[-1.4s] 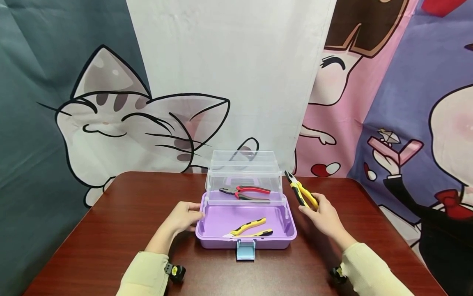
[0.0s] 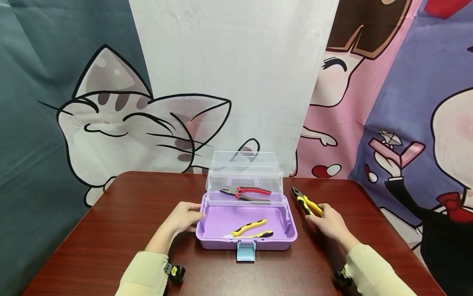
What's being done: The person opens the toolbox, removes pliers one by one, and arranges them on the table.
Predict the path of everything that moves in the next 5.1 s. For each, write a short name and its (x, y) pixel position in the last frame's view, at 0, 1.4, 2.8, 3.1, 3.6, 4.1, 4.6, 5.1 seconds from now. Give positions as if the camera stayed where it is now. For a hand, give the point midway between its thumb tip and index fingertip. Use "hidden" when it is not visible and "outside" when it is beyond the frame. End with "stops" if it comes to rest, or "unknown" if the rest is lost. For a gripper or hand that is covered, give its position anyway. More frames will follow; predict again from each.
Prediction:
yellow and black pliers with dark jaws: (306, 204) (304, 209) (304, 213) (306, 214) stops
right hand: (314, 213) (312, 222) (308, 226) (309, 216) (306, 207) (299, 200) (292, 196) (287, 195)

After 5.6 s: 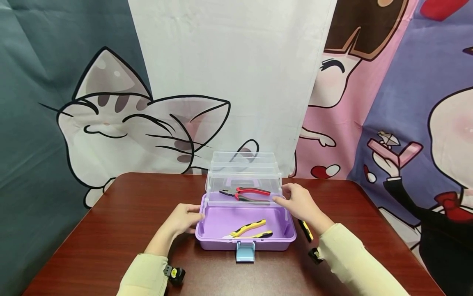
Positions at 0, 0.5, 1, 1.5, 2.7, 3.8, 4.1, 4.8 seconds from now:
right hand: (278, 194) (271, 193) (265, 193) (258, 193) (251, 198) (252, 196) (253, 196) (257, 194)

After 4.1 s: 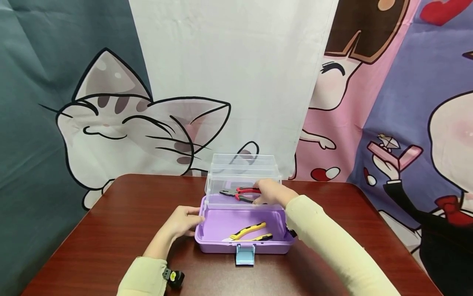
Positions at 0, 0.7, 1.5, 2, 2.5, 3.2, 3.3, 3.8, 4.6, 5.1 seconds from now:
red and black pliers: (245, 195) (250, 193) (253, 190) (255, 191) (259, 192) (269, 191) (270, 191) (275, 192) (285, 193) (292, 194)
right hand: (253, 198) (257, 196) (261, 194) (264, 195) (268, 196) (278, 196) (279, 196) (283, 197) (294, 198) (300, 199)

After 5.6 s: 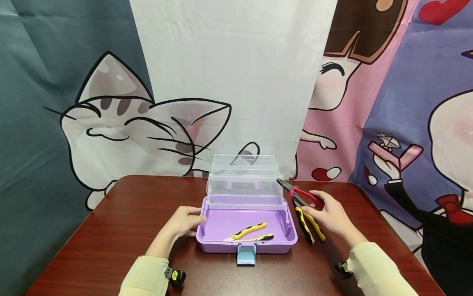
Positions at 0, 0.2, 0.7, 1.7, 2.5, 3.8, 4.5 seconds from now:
red and black pliers: (299, 196) (302, 196) (308, 198) (317, 201) (321, 203) (321, 209) (322, 211)
right hand: (306, 202) (308, 202) (314, 203) (324, 208) (329, 212) (330, 215) (328, 217)

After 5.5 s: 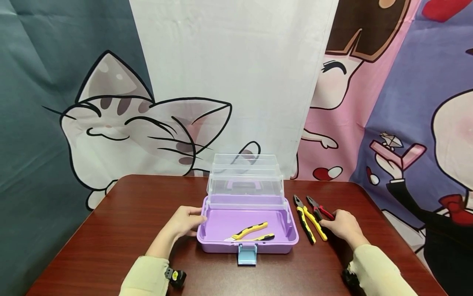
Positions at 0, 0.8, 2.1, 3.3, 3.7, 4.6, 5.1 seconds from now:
right hand: (328, 223) (328, 225) (322, 215) (305, 207) (298, 208) (283, 214) (273, 220)

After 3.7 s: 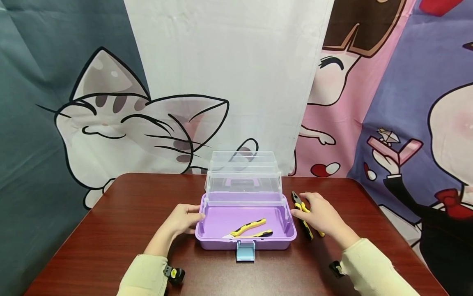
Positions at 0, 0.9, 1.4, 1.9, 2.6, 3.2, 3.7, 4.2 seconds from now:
right hand: (296, 204) (281, 210) (271, 217) (265, 221) (260, 225) (256, 229) (253, 232) (251, 232)

